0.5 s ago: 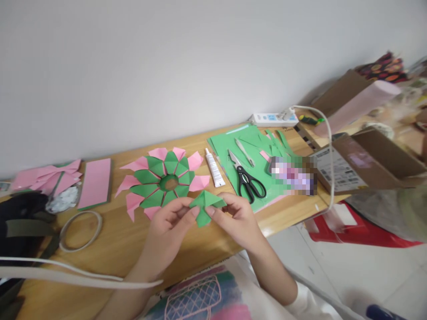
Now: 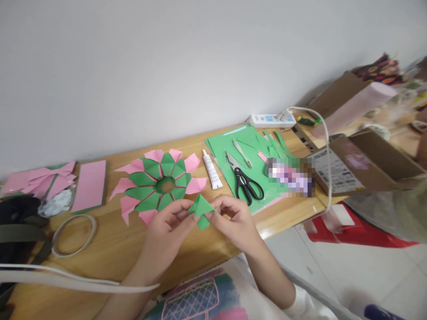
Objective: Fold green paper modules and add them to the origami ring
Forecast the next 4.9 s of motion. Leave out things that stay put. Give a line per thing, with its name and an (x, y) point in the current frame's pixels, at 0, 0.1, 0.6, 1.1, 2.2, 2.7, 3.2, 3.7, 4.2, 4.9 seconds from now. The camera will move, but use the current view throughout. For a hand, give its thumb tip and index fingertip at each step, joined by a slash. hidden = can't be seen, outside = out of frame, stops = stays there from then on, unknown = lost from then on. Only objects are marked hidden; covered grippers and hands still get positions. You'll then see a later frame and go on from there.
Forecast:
green folded paper module: (202, 211) (203, 210) (208, 209) (209, 210) (199, 220) (195, 208) (208, 191) (208, 196) (213, 199) (213, 200)
left hand: (200, 213)/(200, 209) (200, 210)/(201, 210) (199, 206)/(203, 215) (200, 209)/(202, 217) (193, 205)/(193, 199) (183, 199)/(182, 194) (186, 203)/(187, 192) (197, 208)/(201, 199) (198, 209)/(206, 202) (199, 211)/(208, 205)
right hand: (205, 213)/(207, 218) (204, 211)/(210, 218) (205, 210)/(216, 218) (205, 209)/(217, 218) (199, 225)/(209, 229) (194, 237)/(207, 198) (208, 205)/(211, 201) (206, 212)/(209, 205) (206, 212)/(205, 202) (207, 211)/(207, 200)

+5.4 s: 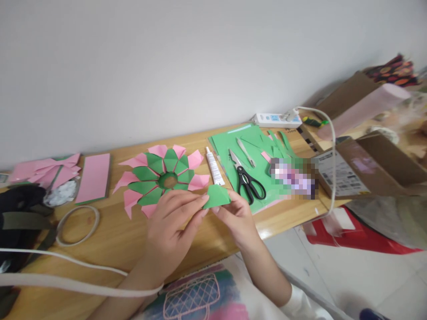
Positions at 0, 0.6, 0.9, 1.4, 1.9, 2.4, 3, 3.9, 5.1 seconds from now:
green folded paper module: (216, 196) (215, 192) (213, 192) (215, 193) (209, 196) (204, 204) (193, 249) (189, 248) (190, 172)
left hand: (201, 207)/(212, 202) (201, 204)/(205, 192) (201, 204)/(202, 202) (200, 204)/(201, 205) (195, 205)/(196, 205) (188, 215)/(193, 209) (168, 260)/(181, 253) (162, 259)/(173, 258) (181, 184)/(187, 189)
right hand: (209, 207)/(211, 197) (210, 206)/(212, 203) (210, 206)/(213, 204) (207, 206)/(210, 206) (209, 202)/(209, 212) (200, 215)/(198, 225) (192, 255)/(182, 264) (187, 258)/(179, 267) (277, 184)/(275, 179)

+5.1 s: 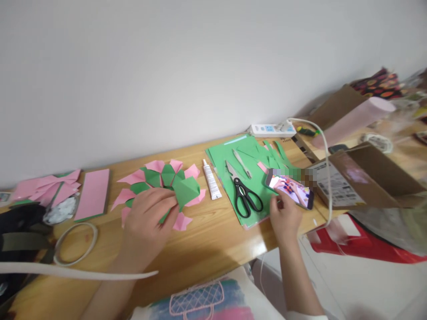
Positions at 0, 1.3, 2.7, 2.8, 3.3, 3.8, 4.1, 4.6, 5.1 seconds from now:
green folded paper module: (185, 190) (149, 182) (145, 216) (141, 220) (153, 229) (150, 224) (158, 219) (179, 216) (192, 211)
left hand: (176, 203)/(182, 208) (144, 192)/(145, 194) (126, 232)/(134, 235) (125, 238)/(135, 242) (133, 245)/(135, 245) (156, 223)/(156, 228) (166, 223)/(166, 224) (177, 256)/(176, 254) (159, 237)/(163, 223)
right hand: (273, 196)/(272, 190) (267, 196)/(270, 186) (163, 229)/(162, 208) (152, 235)/(150, 222) (151, 245)/(156, 253) (154, 237)/(156, 245) (161, 232)/(167, 244) (178, 228)/(184, 235) (194, 224)/(197, 230)

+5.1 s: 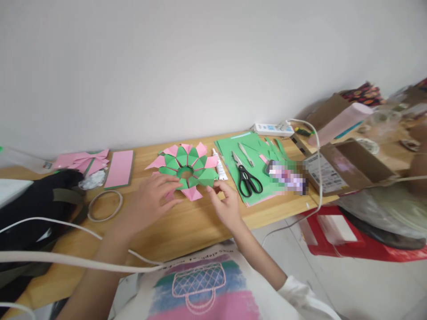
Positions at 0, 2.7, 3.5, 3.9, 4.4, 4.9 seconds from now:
green folded paper module: (207, 178) (295, 182) (200, 211) (196, 219) (201, 213) (207, 206)
right hand: (209, 187)/(211, 194) (288, 186)/(290, 193) (192, 224)/(186, 224) (187, 233)/(182, 235) (195, 225)/(194, 231) (199, 217)/(196, 220)

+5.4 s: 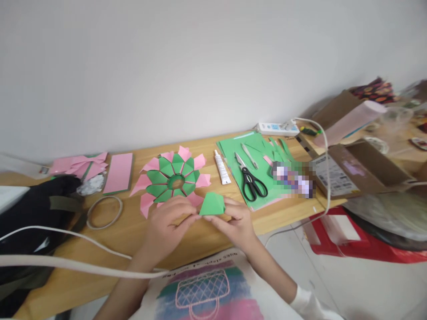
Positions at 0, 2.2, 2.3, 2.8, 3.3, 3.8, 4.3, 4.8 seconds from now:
green folded paper module: (212, 204) hidden hidden hidden (226, 180) (191, 179) (187, 169) (190, 167)

